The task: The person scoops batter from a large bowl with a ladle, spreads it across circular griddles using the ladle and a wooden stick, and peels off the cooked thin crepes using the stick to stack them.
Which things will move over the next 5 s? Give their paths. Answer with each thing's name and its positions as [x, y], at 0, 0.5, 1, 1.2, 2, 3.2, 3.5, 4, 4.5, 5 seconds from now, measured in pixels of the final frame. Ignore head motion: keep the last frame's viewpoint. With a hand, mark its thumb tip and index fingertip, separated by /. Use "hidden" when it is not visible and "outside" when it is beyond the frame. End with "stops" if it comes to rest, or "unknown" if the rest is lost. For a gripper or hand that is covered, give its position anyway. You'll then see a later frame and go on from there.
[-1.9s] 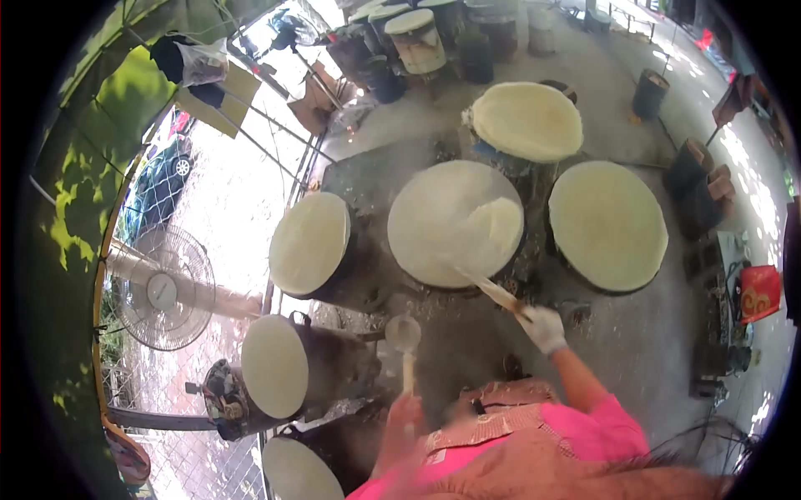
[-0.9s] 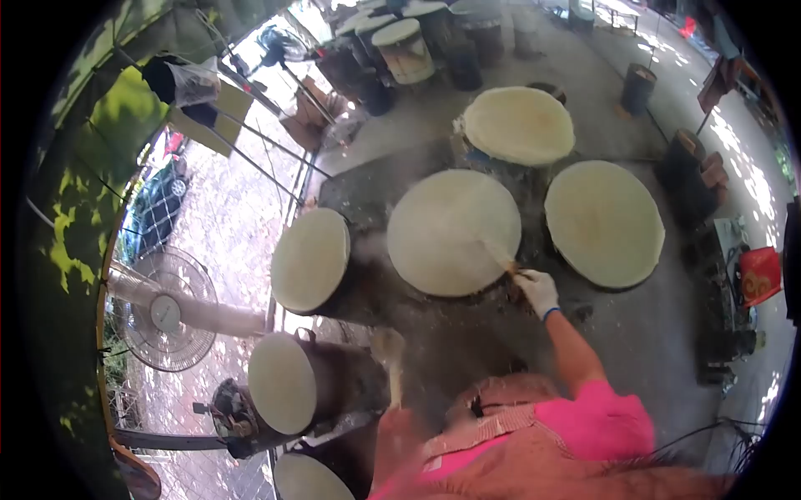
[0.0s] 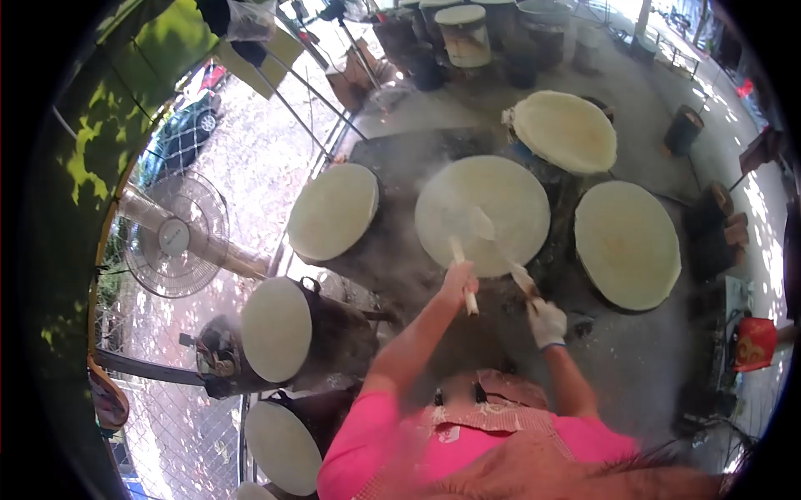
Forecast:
metal ladle with wooden handle: [459, 256] [407, 314] [372, 357] [345, 352] hidden hidden hidden [441, 353] [515, 355] [536, 398]
long flat wooden stick: [511, 262] [451, 279] [414, 223] [382, 255] [273, 264] [636, 129] [632, 130] [671, 287] [628, 355] [592, 310]
thin round crepe: [333, 211] [333, 211] [333, 211] [333, 211] [328, 212] [565, 130] stops
left hand: [469, 262]/[463, 264] [406, 324]/[416, 317] [376, 367]/[381, 366] [350, 363]/[352, 366] unknown
right hand: [533, 302]/[539, 305] [500, 327]/[508, 311] [450, 250]/[461, 251] [427, 274]/[434, 266] [304, 245]/[308, 240] [610, 152]/[607, 155] [615, 151]/[618, 164] [667, 299]/[667, 305] [639, 406]/[646, 402] [644, 310]/[645, 300]

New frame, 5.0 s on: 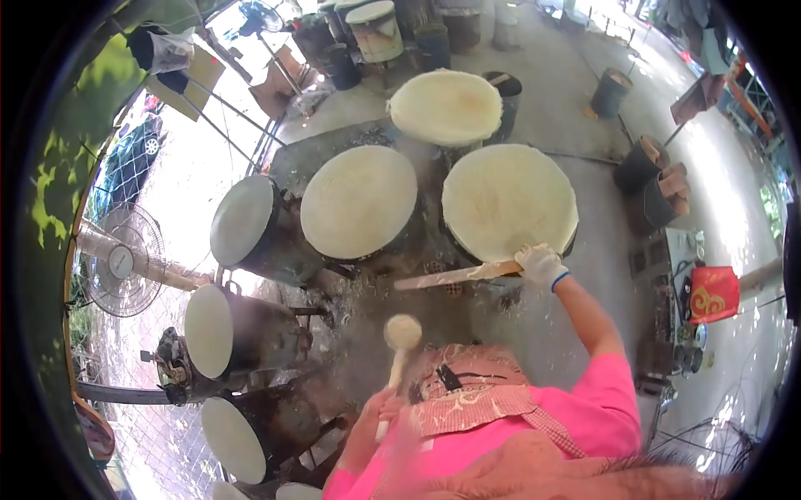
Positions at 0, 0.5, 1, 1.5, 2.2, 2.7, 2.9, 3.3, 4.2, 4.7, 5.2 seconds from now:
metal ladle with wooden handle: [398, 365] [388, 349] [354, 314] [359, 300] [345, 336] [406, 463] outside outside hidden outside [483, 392]
long flat wooden stick: [459, 275] [590, 99] [489, 65] [512, 33] [476, 88] [311, 340] [368, 482] outside outside outside [546, 338]
thin round crepe: [509, 204] [546, 121] [557, 116] [456, 91] [447, 107] stops
left hand: [390, 382]/[386, 397] [382, 363]/[377, 378] [352, 333]/[346, 348] [360, 320]/[357, 339] [345, 356]/[350, 364] [421, 467]/[424, 462] outside outside outside outside [480, 401]/[487, 396]
right hand: [523, 269]/[523, 258] [603, 112]/[608, 110] [538, 59]/[540, 59] [507, 64]/[510, 71] [476, 122]/[490, 126] [353, 303]/[355, 302] [368, 438]/[364, 431] outside outside outside [604, 339]/[605, 331]

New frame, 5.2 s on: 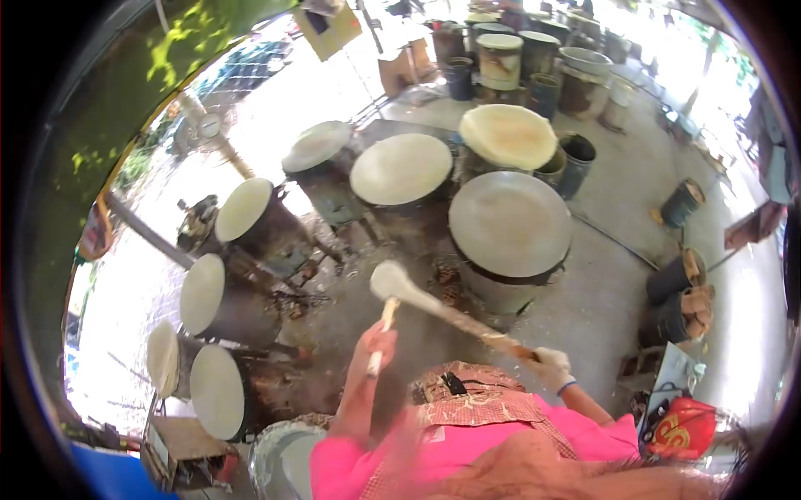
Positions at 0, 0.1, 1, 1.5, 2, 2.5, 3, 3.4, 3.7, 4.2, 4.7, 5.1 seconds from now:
metal ladle with wooden handle: [387, 315] [433, 268] [480, 163] [423, 238] [425, 241] [426, 245] [411, 269] [394, 290] [392, 289] [381, 299] [356, 307] [336, 297]
long flat wooden stick: [473, 326] [524, 288] [551, 220] [521, 215] [532, 218] [522, 211] [532, 181] [509, 182] [515, 214] [514, 202] [558, 285] [479, 279]
left hand: [380, 321]/[388, 320] [424, 280]/[434, 277] [471, 191]/[470, 166] [405, 264]/[411, 240] [411, 271]/[412, 246] [418, 274]/[415, 252] [404, 302]/[401, 278] [398, 323]/[388, 304] [399, 318]/[388, 301] [391, 327]/[375, 311] [356, 331]/[350, 311] [325, 325]/[331, 310]
right hand: [526, 361]/[533, 358] [566, 346]/[572, 347] [543, 253]/[543, 253] [528, 243]/[530, 245] [538, 247]/[537, 250] [553, 240]/[553, 249] [556, 216]/[557, 220] [549, 204]/[548, 207] [554, 227]/[553, 228] [557, 216]/[555, 219] [599, 333]/[596, 332] [475, 317]/[480, 319]

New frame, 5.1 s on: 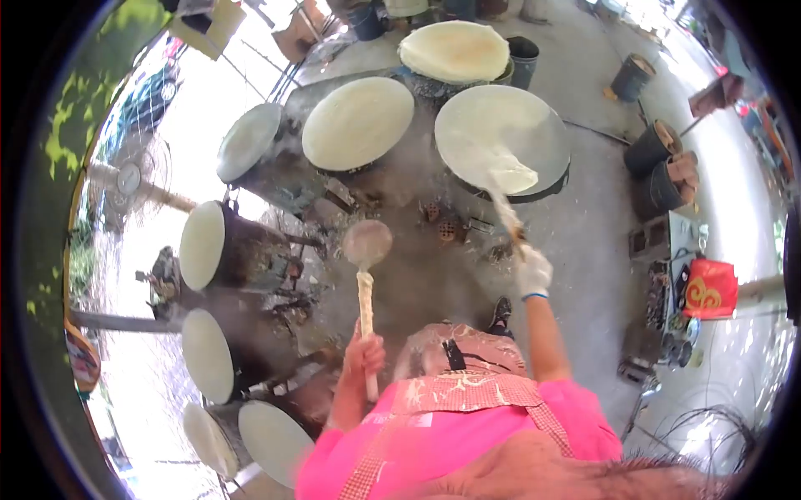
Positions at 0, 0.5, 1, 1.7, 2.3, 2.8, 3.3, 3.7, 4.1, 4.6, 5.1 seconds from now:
metal ladle with wooden handle: [365, 297] [358, 314] [403, 290] [456, 267] [417, 275] [419, 229] [490, 163] [423, 225] [382, 360] [451, 472] [444, 462]
long flat wooden stick: [504, 210] [544, 190] [536, 185] [558, 103] [532, 169] [563, 157] [529, 179] [470, 185] [361, 272] [398, 462] [409, 450]
left hand: [371, 335]/[367, 314] [362, 358]/[371, 346] [395, 335]/[409, 317] [454, 307]/[456, 314] [413, 300]/[408, 316] [414, 251]/[411, 264] [503, 177]/[493, 176] [419, 241]/[424, 244] [395, 368]/[399, 357] [463, 465]/[461, 463] [449, 460]/[450, 458]
right hand: [517, 250]/[521, 251] [547, 226]/[548, 225] [539, 221]/[541, 224] [582, 143]/[579, 148] [551, 202]/[547, 203] [585, 185]/[586, 184] [555, 230]/[557, 233] [521, 235]/[526, 220] [413, 252]/[414, 250] [382, 443]/[374, 439] [396, 432]/[386, 424]

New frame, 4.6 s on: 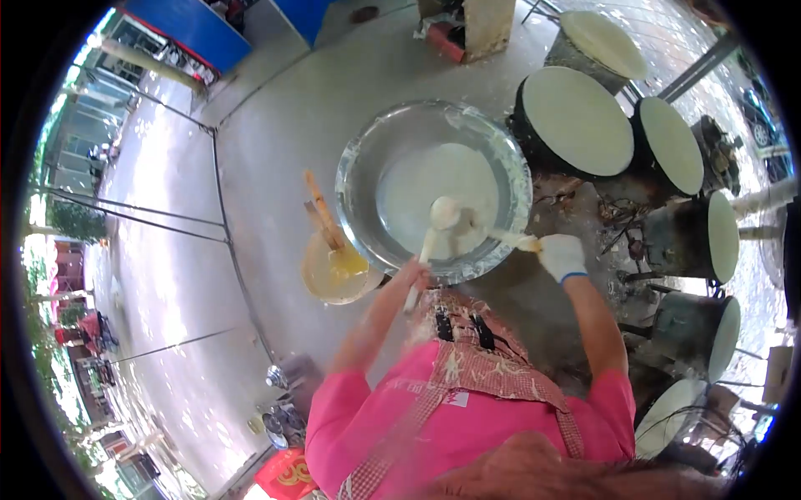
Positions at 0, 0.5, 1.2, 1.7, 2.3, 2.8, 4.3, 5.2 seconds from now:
metal ladle with wooden handle: [429, 245] [440, 243] [423, 165] [654, 213] [752, 330] [745, 333] [751, 308] [717, 277]
long flat wooden stick: [503, 235] [493, 244] [519, 152] [659, 248] [727, 388] [736, 372] [733, 369] [742, 339]
left hand: [428, 265]/[428, 261] [440, 251]/[437, 250] [435, 235]/[426, 218] [645, 222]/[643, 235] [750, 332]/[747, 330] [739, 329]/[747, 331] [747, 303]/[752, 301] [708, 280]/[715, 271]
right hand: [539, 253]/[548, 250] [528, 266]/[541, 265] [582, 235]/[579, 221] [663, 301]/[658, 297] [708, 407]/[705, 409] [722, 374]/[721, 375] [726, 379]/[723, 378] [731, 365]/[729, 365]

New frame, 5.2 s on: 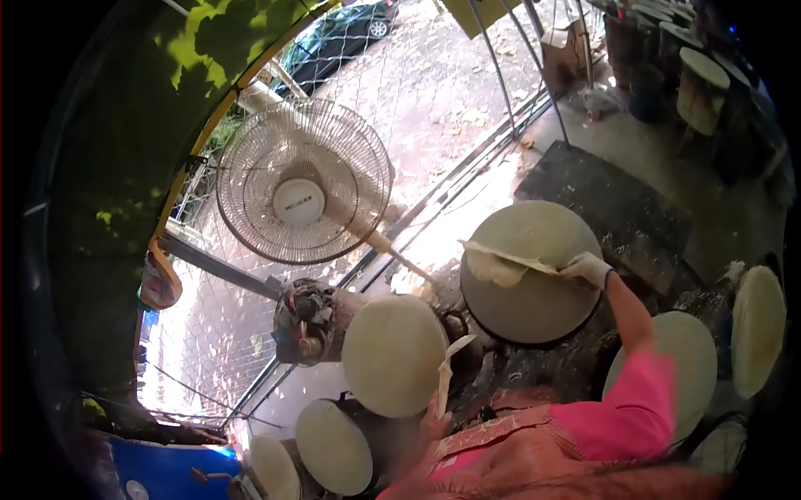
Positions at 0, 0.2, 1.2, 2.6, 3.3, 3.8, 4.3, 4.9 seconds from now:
metal ladle with wooden handle: [444, 377] [443, 388] [414, 404] [420, 423] [451, 408] [422, 410] [424, 396] [487, 333]
long flat wooden stick: [516, 260] [526, 288] [587, 348] [554, 327] [588, 247] [574, 313] [566, 295] [549, 334]
left hand: [451, 415]/[437, 393] [449, 422]/[437, 403] [414, 441]/[405, 420] [406, 455]/[413, 456] [419, 444]/[417, 450] [409, 445]/[403, 452] [421, 424]/[411, 431] [497, 343]/[489, 343]
right hand: [569, 277]/[568, 274] [577, 288]/[573, 283] [634, 387]/[631, 384] [560, 364]/[564, 363] [594, 296]/[596, 297] [572, 350]/[572, 348] [583, 327]/[587, 327] [568, 384]/[573, 383]

